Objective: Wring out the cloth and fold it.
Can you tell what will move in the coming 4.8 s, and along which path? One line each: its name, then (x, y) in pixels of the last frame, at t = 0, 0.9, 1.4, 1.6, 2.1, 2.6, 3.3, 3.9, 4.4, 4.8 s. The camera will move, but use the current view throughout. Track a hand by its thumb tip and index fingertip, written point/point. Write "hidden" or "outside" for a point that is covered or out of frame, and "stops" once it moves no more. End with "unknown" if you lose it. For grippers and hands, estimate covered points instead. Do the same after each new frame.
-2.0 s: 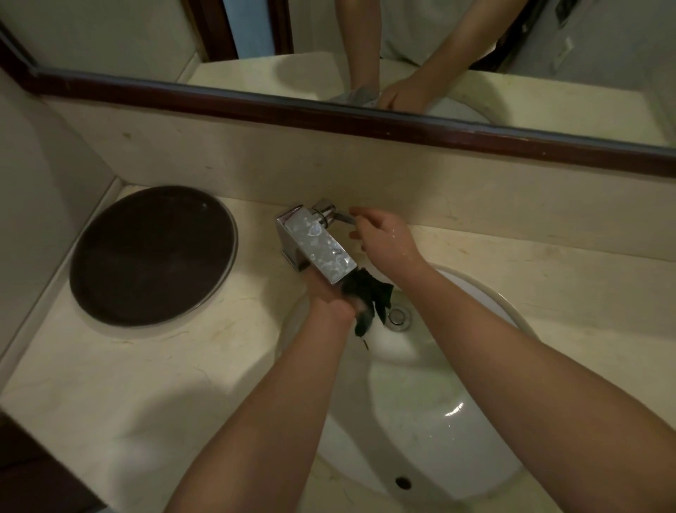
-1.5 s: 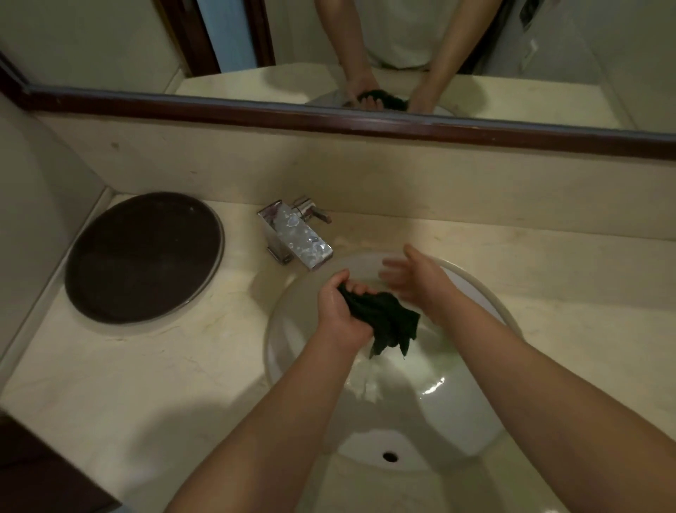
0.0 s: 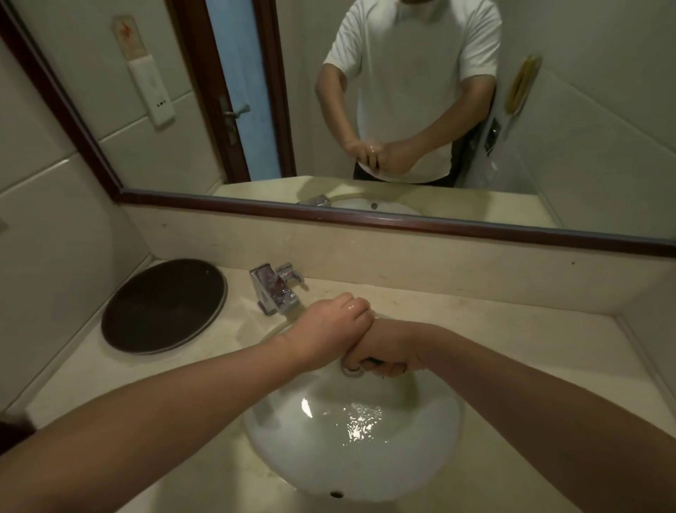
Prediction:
dark green cloth: (370, 361) (361, 361) (355, 364) (357, 353) (368, 321) (363, 325) (349, 337) (343, 342) (331, 338) (332, 320)
left hand: (352, 334)/(358, 325) (358, 375)/(353, 381) (349, 389)/(349, 381) (348, 379)/(364, 317) (373, 309)/(383, 286) (348, 308)/(351, 300) (354, 353)/(349, 352) (342, 329)/(341, 321) (316, 308)/(320, 318) (296, 306)/(296, 310)
right hand: (349, 367)/(367, 357) (368, 353)/(373, 359) (354, 372)/(353, 361) (349, 360)/(349, 351) (353, 323)/(357, 348) (363, 319)/(365, 340) (354, 321)/(365, 348) (354, 312)/(347, 323) (359, 294)/(350, 300) (360, 272)/(350, 282)

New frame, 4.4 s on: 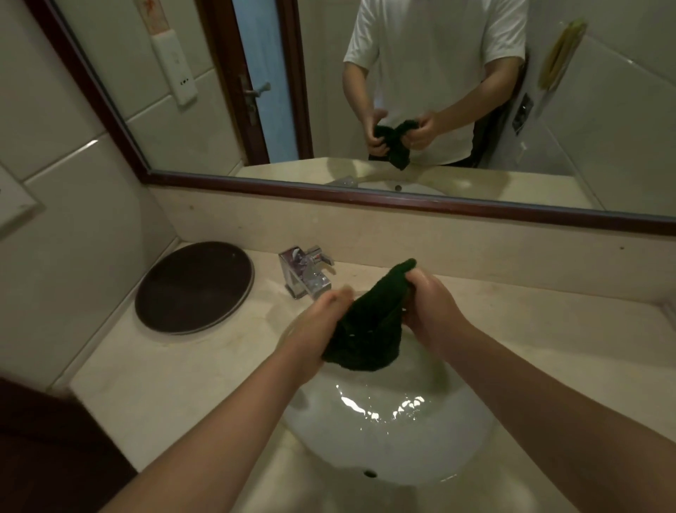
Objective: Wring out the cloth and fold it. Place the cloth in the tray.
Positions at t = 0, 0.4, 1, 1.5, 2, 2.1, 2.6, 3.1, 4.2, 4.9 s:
dark green cloth: (372, 323) (374, 304) (356, 290) (394, 309) (346, 325) (338, 335) (331, 319) (345, 314) (328, 298) (246, 359)
left hand: (357, 291)/(359, 302) (336, 289)/(337, 293) (293, 219)/(309, 211) (390, 346)/(394, 340) (355, 275)/(350, 298) (335, 268)/(334, 296) (304, 273)/(312, 282) (310, 289)/(319, 274) (284, 276)/(293, 271) (259, 330)/(262, 338)
right hand: (401, 278)/(391, 283) (404, 255)/(393, 265) (411, 211)/(396, 248) (412, 216)/(385, 242) (387, 289)/(355, 301) (371, 297)/(349, 303) (379, 305)/(379, 311) (377, 314)/(378, 301) (355, 264)/(365, 279) (239, 295)/(238, 327)

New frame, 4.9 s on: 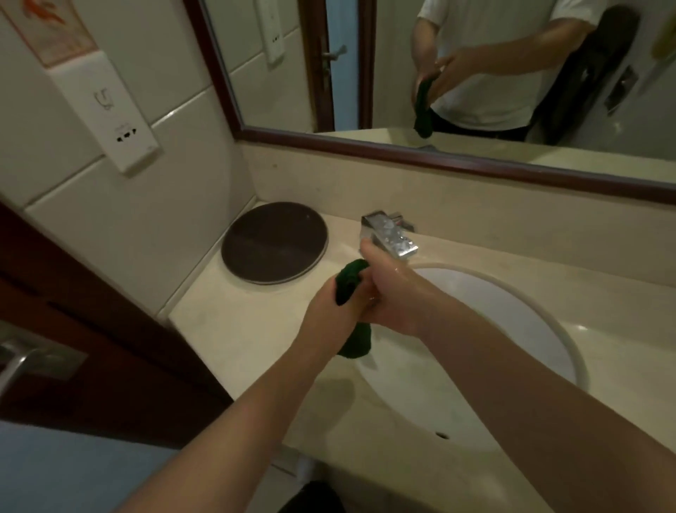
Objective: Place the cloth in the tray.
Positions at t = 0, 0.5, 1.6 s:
dark green cloth: (353, 305) (281, 249) (299, 232)
left hand: (368, 278)/(368, 287) (266, 223)/(275, 223) (289, 223)/(293, 209)
right hand: (353, 243)/(344, 275) (284, 247)/(290, 248) (294, 248)/(309, 239)

